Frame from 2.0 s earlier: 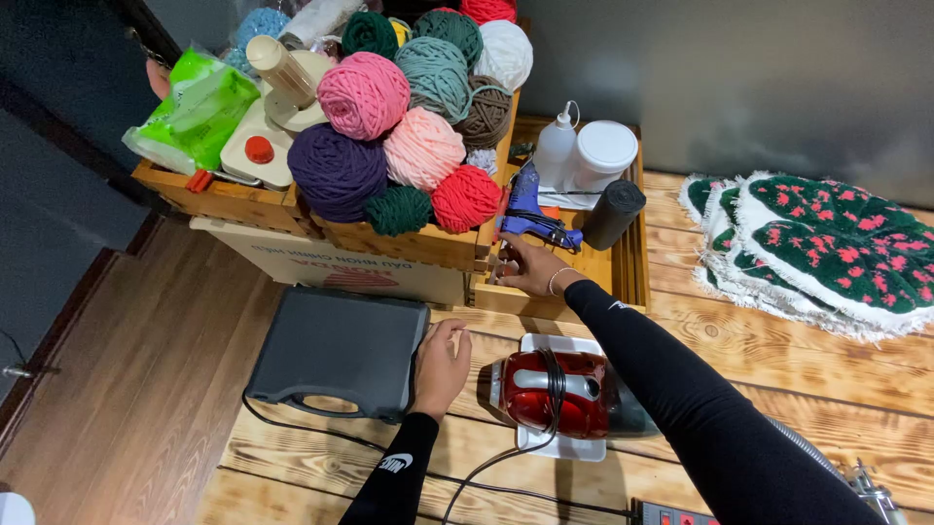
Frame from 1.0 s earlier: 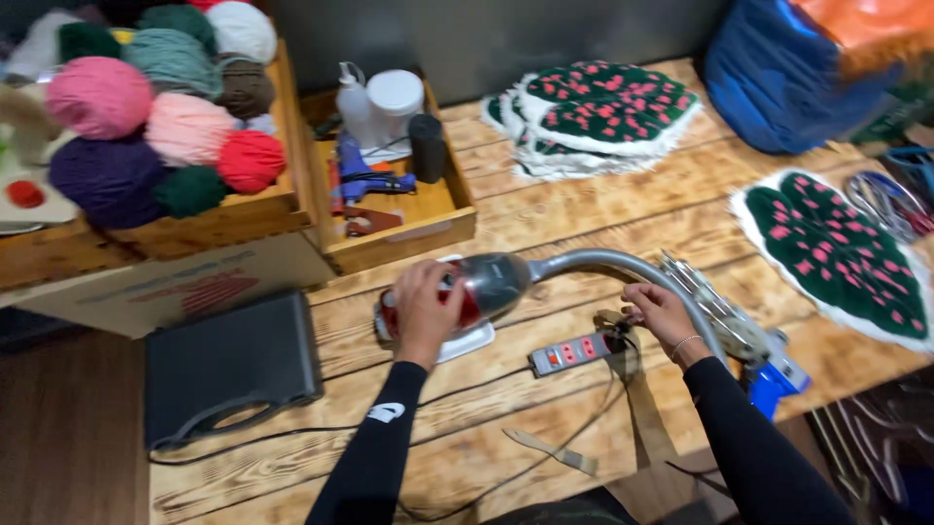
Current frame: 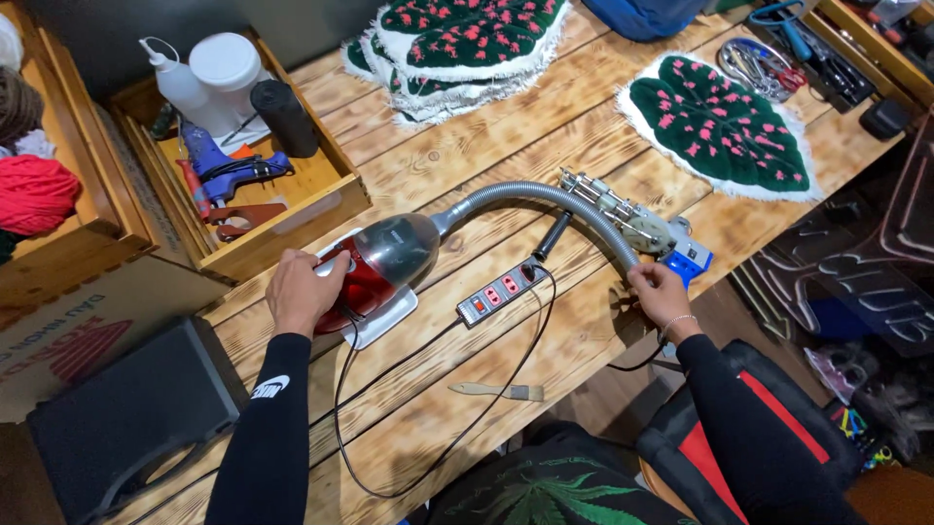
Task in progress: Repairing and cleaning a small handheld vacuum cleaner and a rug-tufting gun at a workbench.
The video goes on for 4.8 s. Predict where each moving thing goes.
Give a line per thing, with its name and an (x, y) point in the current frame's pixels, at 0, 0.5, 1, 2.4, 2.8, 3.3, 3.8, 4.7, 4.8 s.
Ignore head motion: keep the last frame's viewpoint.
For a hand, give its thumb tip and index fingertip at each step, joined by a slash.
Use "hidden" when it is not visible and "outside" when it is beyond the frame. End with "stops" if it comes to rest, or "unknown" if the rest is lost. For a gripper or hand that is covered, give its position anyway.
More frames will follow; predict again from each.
red handheld vacuum cleaner: (372, 268) (373, 264) (375, 266) (379, 264) (377, 264) (375, 256) (373, 259) (351, 272) (350, 272)
grey ribbed vacuum hose with nozzle: (562, 200) (569, 201) (569, 201) (565, 198) (585, 143) (535, 120) (538, 93) (515, 69) (515, 75)
right hand: (630, 274)/(629, 274) (574, 260)/(578, 245) (491, 345)/(484, 307) (631, 289)/(649, 279) (599, 218)/(611, 225) (513, 218)/(517, 225) (542, 167)/(552, 162) (578, 101)/(577, 84) (576, 113)/(576, 105)

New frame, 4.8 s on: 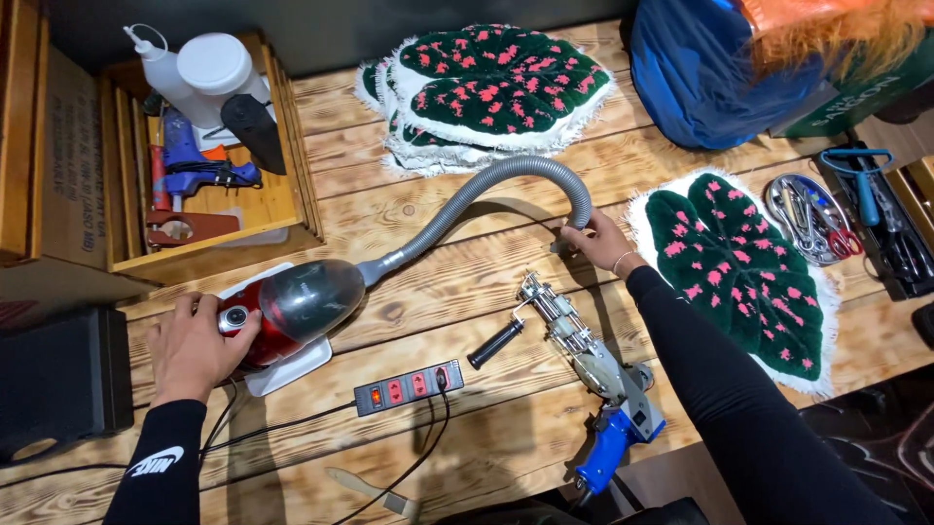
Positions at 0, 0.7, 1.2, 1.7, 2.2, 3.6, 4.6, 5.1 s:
red handheld vacuum cleaner: (280, 315) (284, 308) (275, 309) (250, 318) stops
grey ribbed vacuum hose with nozzle: (518, 165) (501, 149) (525, 159) (504, 157) (514, 148) (530, 143) (476, 163) (482, 189)
left hand: (256, 318)/(219, 301) (262, 312)/(225, 299) (266, 309)/(230, 290) (482, 315)/(468, 304) (559, 281)/(541, 260) (577, 254)/(564, 247) (508, 336)/(512, 351) (416, 370)/(419, 380)
right hand: (564, 228)/(570, 217) (536, 247)/(540, 245) (568, 234)/(569, 237) (566, 224)/(564, 234) (564, 239)/(560, 239) (789, 264)/(801, 252) (541, 255)/(539, 258) (516, 291)/(514, 309)

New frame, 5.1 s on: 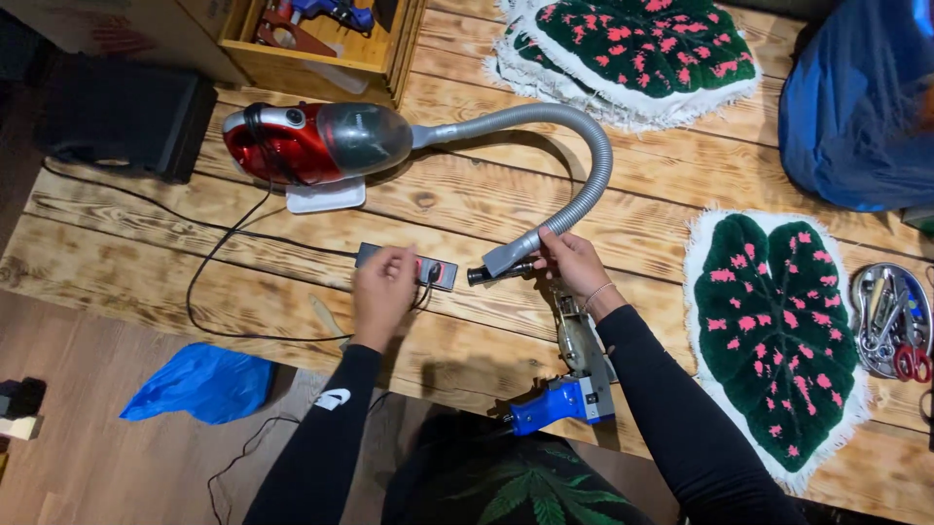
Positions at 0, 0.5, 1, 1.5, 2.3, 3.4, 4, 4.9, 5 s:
grey ribbed vacuum hose with nozzle: (562, 114) (556, 114) (565, 88) (600, 72) (575, 42) (565, 42) (580, 33) (567, 30) (565, 30)
small wooden-handled brush: (330, 321) (320, 324) (458, 235) (616, 219) (644, 244) (629, 247) (650, 222) (628, 207) (647, 193)
left hand: (414, 249)/(413, 261) (331, 305)/(303, 291) (440, 198)/(444, 202) (595, 181)/(605, 181) (572, 201)/(559, 188) (566, 201)/(546, 192) (592, 197)/(586, 194) (594, 183)/(587, 180) (580, 183)/(575, 181)
right hand: (543, 231)/(534, 248) (565, 231)/(553, 239) (574, 216)/(579, 205) (594, 220)/(586, 233) (640, 239)/(634, 242) (618, 251)/(618, 255) (634, 215)/(625, 226) (590, 222)/(598, 212) (626, 191)/(624, 201)

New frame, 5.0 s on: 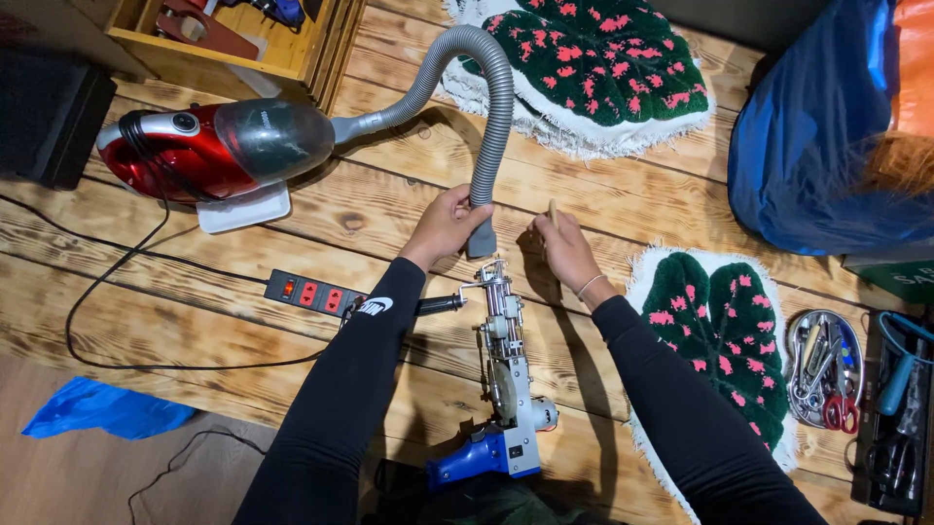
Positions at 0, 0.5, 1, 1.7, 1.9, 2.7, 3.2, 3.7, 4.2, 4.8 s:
grey ribbed vacuum hose with nozzle: (477, 42) (472, 42) (478, 46) (476, 43) (476, 45) (476, 46) (472, 57) (469, 58) (474, 79) (463, 97)
small wooden-handled brush: (555, 226) (513, 242) (504, 243) (546, 245) (537, 246) (524, 252) (506, 255) (558, 258) (545, 299) (544, 298)
left hand: (491, 208)/(488, 204) (471, 211)/(470, 212) (474, 213)/(473, 214) (474, 209)/(474, 210) (475, 210)/(475, 211) (473, 211)/(473, 213) (463, 223)/(463, 225) (455, 220)/(453, 226) (468, 249)/(466, 249) (456, 266)/(449, 266)
right hand: (537, 220)/(538, 229) (504, 240)/(509, 243) (495, 243)/(501, 244) (544, 235)/(548, 241) (541, 242)/(538, 248) (521, 246)/(524, 249) (497, 247)/(499, 249) (547, 250)/(552, 254) (543, 292)/(543, 290) (533, 289)/(536, 287)

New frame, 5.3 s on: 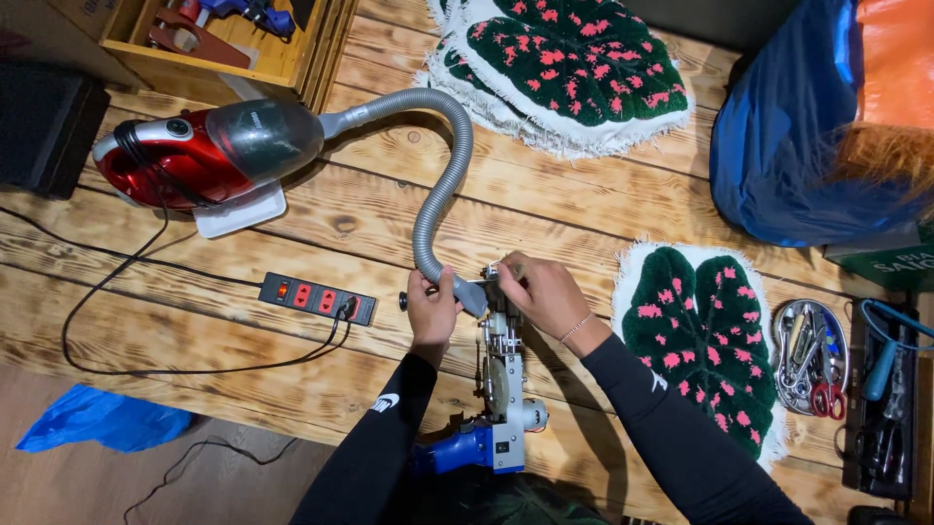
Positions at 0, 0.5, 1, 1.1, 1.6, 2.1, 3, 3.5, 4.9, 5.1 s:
grey ribbed vacuum hose with nozzle: (450, 106) (445, 105) (446, 105) (446, 108) (449, 107) (454, 108) (466, 77) (467, 68) stops
small wooden-handled brush: (511, 277) (456, 268) (483, 262) (508, 251) (542, 292) (538, 277) (558, 287) (554, 263) (564, 275) (556, 271)
left hand: (448, 268)/(441, 271) (439, 269)/(435, 270) (442, 268)/(436, 269) (443, 268)/(438, 268) (450, 266)/(444, 266) (464, 258)/(458, 257) (477, 221)/(471, 221) (474, 214)/(469, 211) stops
right hand: (503, 266)/(506, 269) (451, 287)/(469, 271) (472, 284)/(483, 272) (490, 260)/(507, 262) (527, 286)/(533, 290) (532, 270)/(535, 272) (568, 271)/(560, 286) (571, 253)/(560, 268) (583, 259)/(570, 271) (578, 257)/(567, 270)

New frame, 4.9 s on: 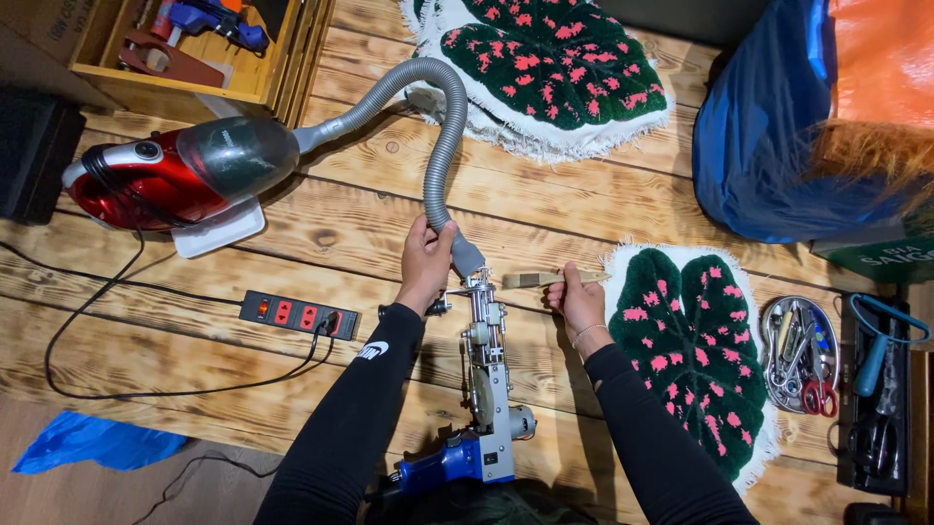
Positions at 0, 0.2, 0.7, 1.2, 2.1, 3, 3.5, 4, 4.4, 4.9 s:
grey ribbed vacuum hose with nozzle: (439, 71) (440, 72) (436, 66) (434, 62) (435, 70) (453, 90) (449, 111) (446, 115) (446, 130) (423, 151)
small wooden-handled brush: (552, 279) (543, 275) (548, 260) (548, 262) (541, 264) (543, 256) (543, 306) (558, 395) (568, 435) (542, 381)
blue and silver rug-tufting gun: (487, 394) (487, 394) (487, 394) (487, 394) (487, 394) (487, 394) (487, 394) (492, 395) (481, 396) (451, 380)
left hand: (453, 223)/(448, 218) (454, 223)/(450, 219) (459, 212)/(453, 213) (460, 206)/(455, 203) (444, 222)/(438, 220) (442, 228)/(437, 214) (454, 289)/(450, 287) (438, 313)/(429, 302) (424, 326)/(407, 307) (394, 325)/(378, 298)
right hand: (570, 262)/(558, 274) (565, 261)/(555, 274) (565, 245)/(554, 255) (567, 249)/(556, 259) (560, 255)/(548, 269) (532, 245)/(529, 258) (523, 308)/(532, 317) (536, 392)/(545, 416) (532, 387)/(531, 417) (511, 344)/(500, 345)

